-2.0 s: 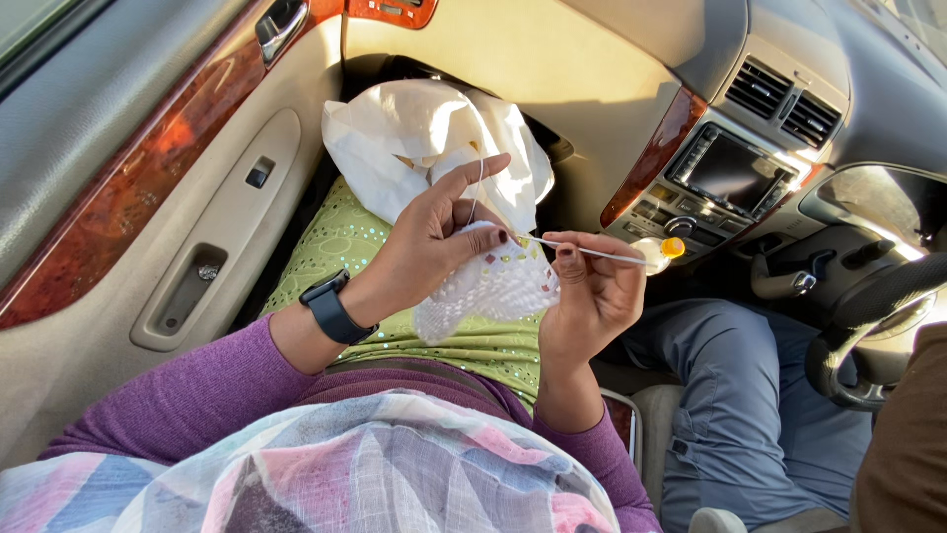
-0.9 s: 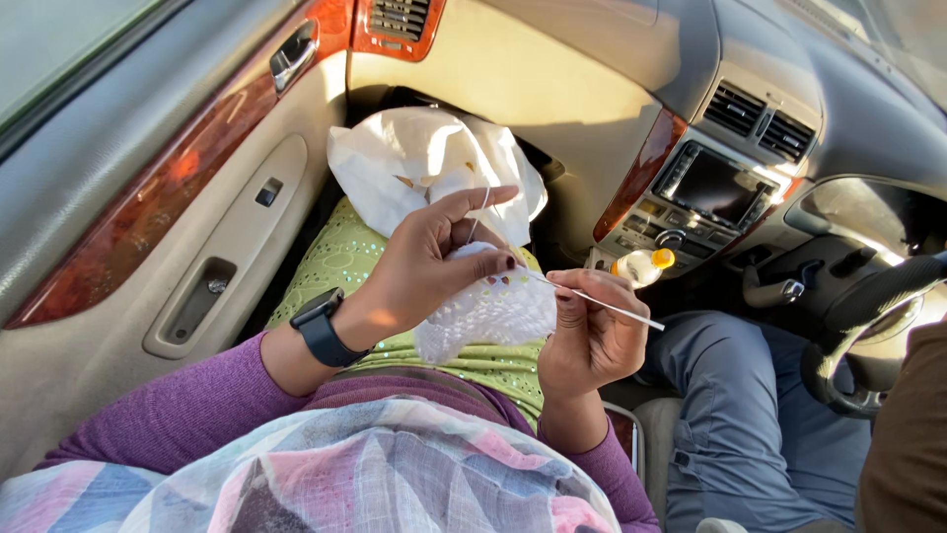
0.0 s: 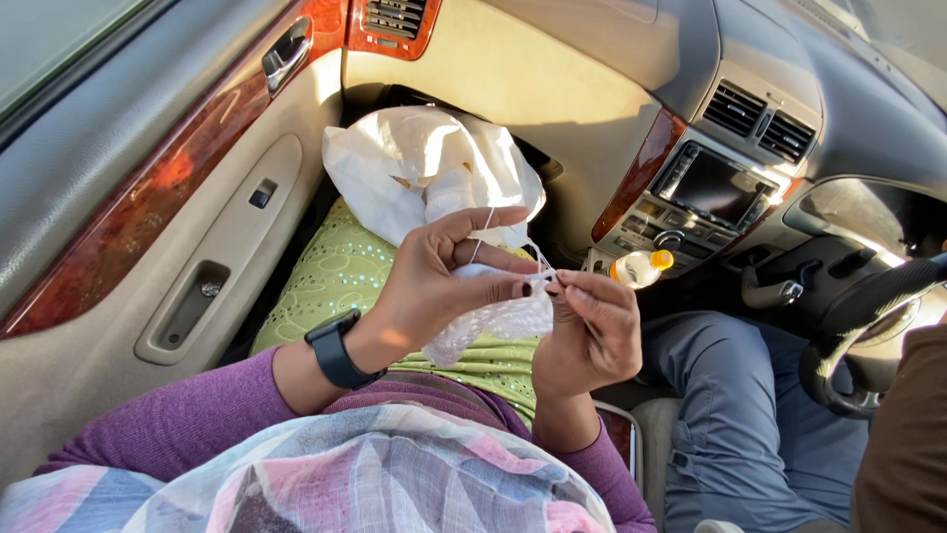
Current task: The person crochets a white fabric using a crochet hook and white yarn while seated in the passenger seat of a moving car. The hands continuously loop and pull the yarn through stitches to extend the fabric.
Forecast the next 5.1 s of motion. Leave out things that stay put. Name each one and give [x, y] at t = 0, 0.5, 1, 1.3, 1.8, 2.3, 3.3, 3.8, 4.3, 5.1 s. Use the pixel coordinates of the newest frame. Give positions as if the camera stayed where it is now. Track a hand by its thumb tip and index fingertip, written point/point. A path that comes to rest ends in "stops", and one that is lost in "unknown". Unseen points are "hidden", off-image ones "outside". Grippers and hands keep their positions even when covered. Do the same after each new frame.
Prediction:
metal crochet hook: [565, 289] [592, 281] [584, 271] [565, 257] [619, 276] [601, 287] [585, 286] [598, 272] [559, 281] [598, 260]
white crocheted fabric: [491, 311] [489, 314] [486, 315] [499, 312] [505, 315] [498, 317] [504, 326] [492, 310] [484, 303] [496, 310]
left hand: [537, 291]/[529, 216] [528, 285]/[523, 219] [535, 278]/[526, 225] [521, 281]/[523, 219] [528, 276]/[523, 220] [528, 277]/[524, 213] [539, 294]/[529, 208] [525, 273]/[515, 199] [527, 280]/[523, 212] [521, 259]/[513, 204]
right hand: [545, 275]/[562, 294] [576, 268]/[588, 278] [593, 269]/[597, 270] [574, 261]/[583, 271] [604, 275]/[615, 260] [574, 276]/[596, 275] [562, 267]/[577, 276] [589, 271]/[595, 273] [550, 282]/[571, 298] [588, 260]/[602, 250]

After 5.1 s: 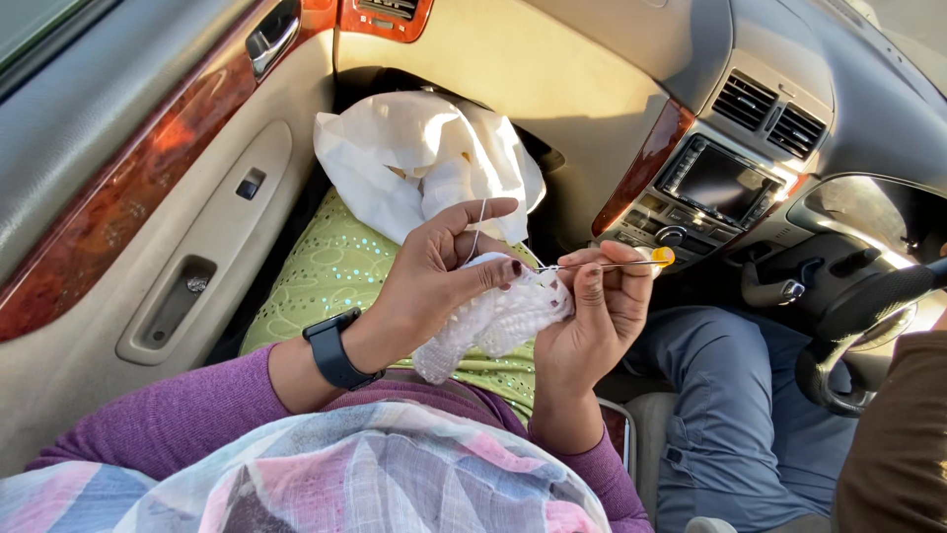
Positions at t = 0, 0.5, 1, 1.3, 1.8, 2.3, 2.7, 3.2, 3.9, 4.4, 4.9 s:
metal crochet hook: [602, 265] [622, 286] [606, 297] [574, 290] [606, 276] [603, 281] [569, 279] [611, 273] [553, 322] [568, 284] [596, 267]
left hand: [522, 264]/[515, 205] [529, 274]/[521, 206] [520, 278]/[508, 196] [528, 294]/[521, 205] [537, 286]/[524, 218] [540, 287]/[533, 223] [527, 271]/[524, 204] [518, 264]/[512, 207] [531, 287]/[536, 212] [529, 296]/[523, 216] [531, 280]/[517, 211]
right hand: [592, 265]/[607, 254] [609, 282]/[623, 269] [582, 290]/[604, 297] [555, 268]/[570, 285] [610, 271]/[612, 275] [608, 276]/[614, 278] [550, 264]/[565, 283] [587, 270]/[603, 255] [530, 272]/[538, 288] [545, 260]/[560, 273] [597, 263]/[599, 265]

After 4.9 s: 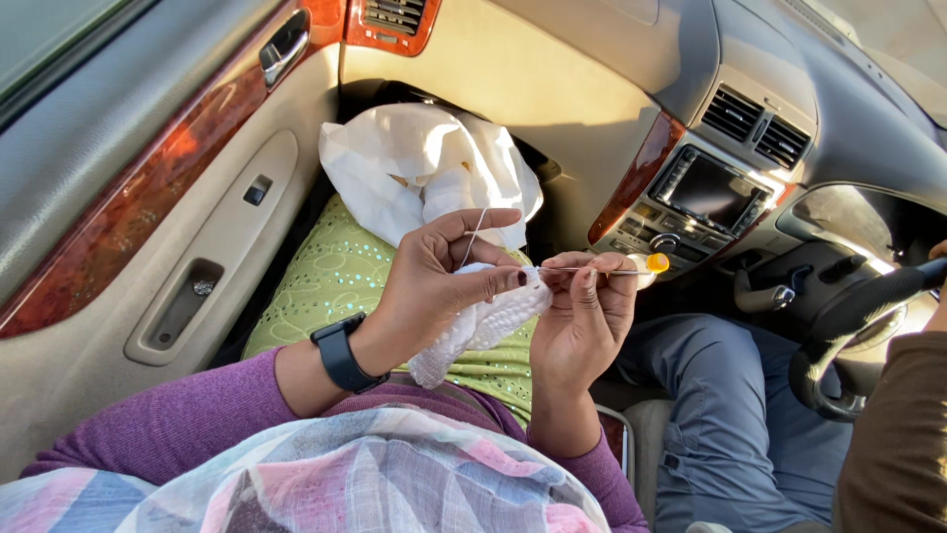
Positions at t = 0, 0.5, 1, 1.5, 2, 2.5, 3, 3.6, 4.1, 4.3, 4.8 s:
metal crochet hook: [592, 271] [598, 276] [594, 268] [605, 274] [562, 319] [569, 301] [587, 272] [594, 280] [606, 268] [616, 274] [560, 297]
left hand: [530, 281]/[517, 217] [537, 277]/[528, 224] [512, 262]/[508, 210] [521, 267]/[519, 212] [527, 274]/[516, 194] [529, 294]/[523, 212] [535, 284]/[524, 215] [542, 288]/[538, 223] [518, 266]/[516, 216] [525, 267]/[524, 213] [529, 283]/[518, 211]
right hand: [592, 267]/[595, 269] [602, 271]/[604, 273] [571, 258]/[582, 262] [593, 273]/[604, 257] [525, 274]/[546, 294] [536, 268]/[550, 284] [596, 268]/[600, 271] [592, 273]/[597, 281] [595, 267]/[607, 258] [601, 272]/[612, 262] [537, 279]/[557, 302]

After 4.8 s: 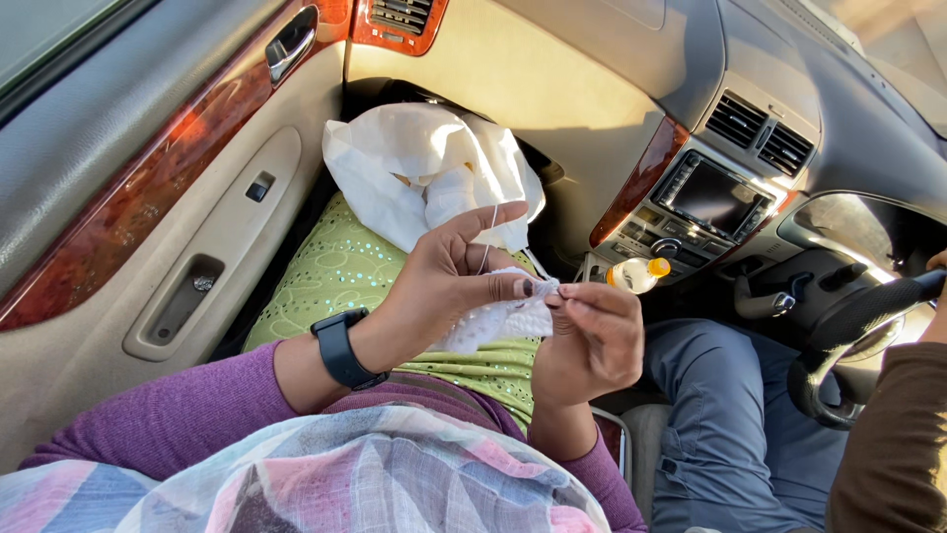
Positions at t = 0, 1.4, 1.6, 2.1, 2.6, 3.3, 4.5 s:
metal crochet hook: [565, 301] [592, 291] [577, 297] [564, 278] [603, 273] [613, 295] [584, 271]
white crocheted fabric: [497, 317] [503, 331] [501, 322] [513, 306] [497, 324] [498, 325] [486, 315]
right hand: [542, 281]/[562, 305] [565, 274]/[584, 290] [555, 283]/[574, 304] [554, 267]/[566, 285] [599, 269]/[607, 263] [588, 289]/[605, 278] [586, 271]/[593, 268]

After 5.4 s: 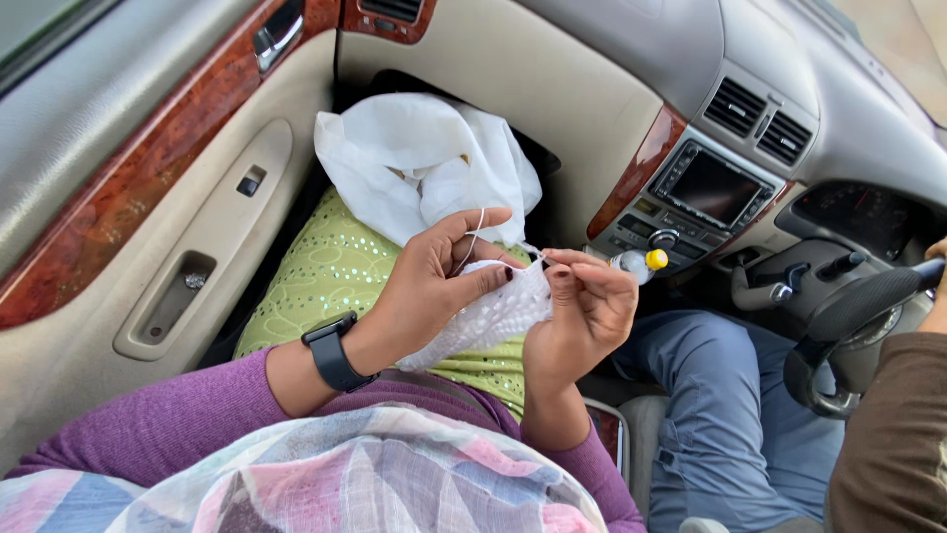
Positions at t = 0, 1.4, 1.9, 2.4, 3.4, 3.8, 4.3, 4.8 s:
metal crochet hook: [570, 274] [563, 296] [588, 268] [584, 281] [613, 275] [619, 299] [614, 320] [563, 339]
white crocheted fabric: [488, 314] [501, 310] [486, 313] [485, 319] [498, 314] [502, 323] [507, 317] [510, 320]
left hand: [513, 273]/[511, 214] [526, 280]/[524, 207] [530, 270]/[516, 198] [536, 279]/[522, 204] [515, 276]/[512, 210] [525, 291]/[520, 218] [521, 286]/[520, 214] [527, 292]/[539, 229]
right hand: [564, 264]/[576, 275] [537, 265]/[554, 286] [601, 266]/[602, 267] [590, 282]/[600, 291] [594, 275]/[605, 262] [593, 291]/[610, 280] [590, 316]/[614, 308] [542, 302]/[555, 310]

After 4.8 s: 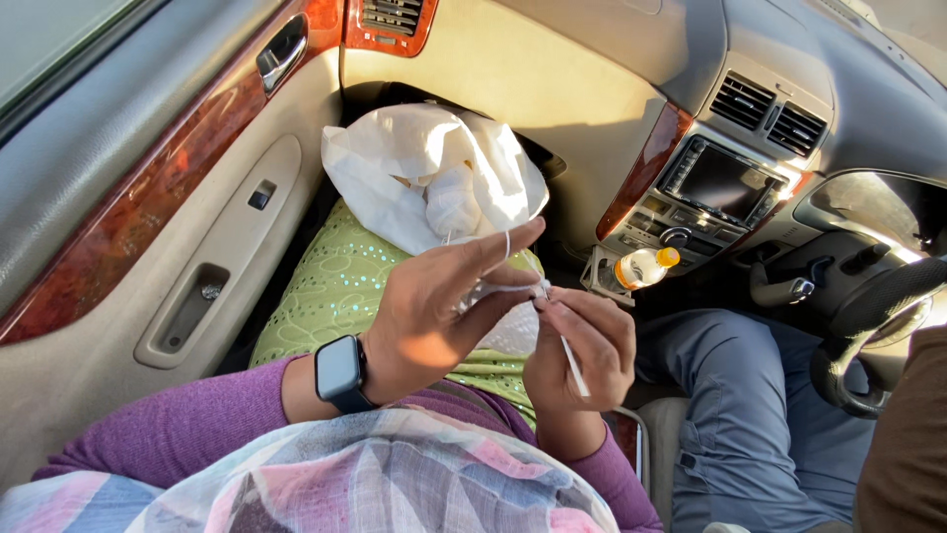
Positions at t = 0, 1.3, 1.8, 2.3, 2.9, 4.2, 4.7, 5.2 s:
metal crochet hook: [564, 341] [552, 273] [552, 270] [594, 294] [581, 294] [627, 281] [613, 307] [613, 282]
white crocheted fabric: [509, 323] [488, 327] [484, 324] [485, 323] [488, 331] [505, 328] [502, 323] [498, 323]
left hand: [525, 295]/[531, 231] [531, 290]/[524, 217] [524, 280]/[516, 214] [526, 286]/[496, 183] [497, 223]/[536, 196] [520, 293]/[500, 189] [519, 292]/[492, 182] [516, 273]/[498, 194]
right hand: [542, 303]/[555, 311] [544, 289]/[571, 309] [546, 281]/[567, 300] [578, 293]/[600, 297] [574, 288]/[587, 292] [606, 289]/[617, 274] [581, 301]/[610, 293] [599, 281]/[609, 284]

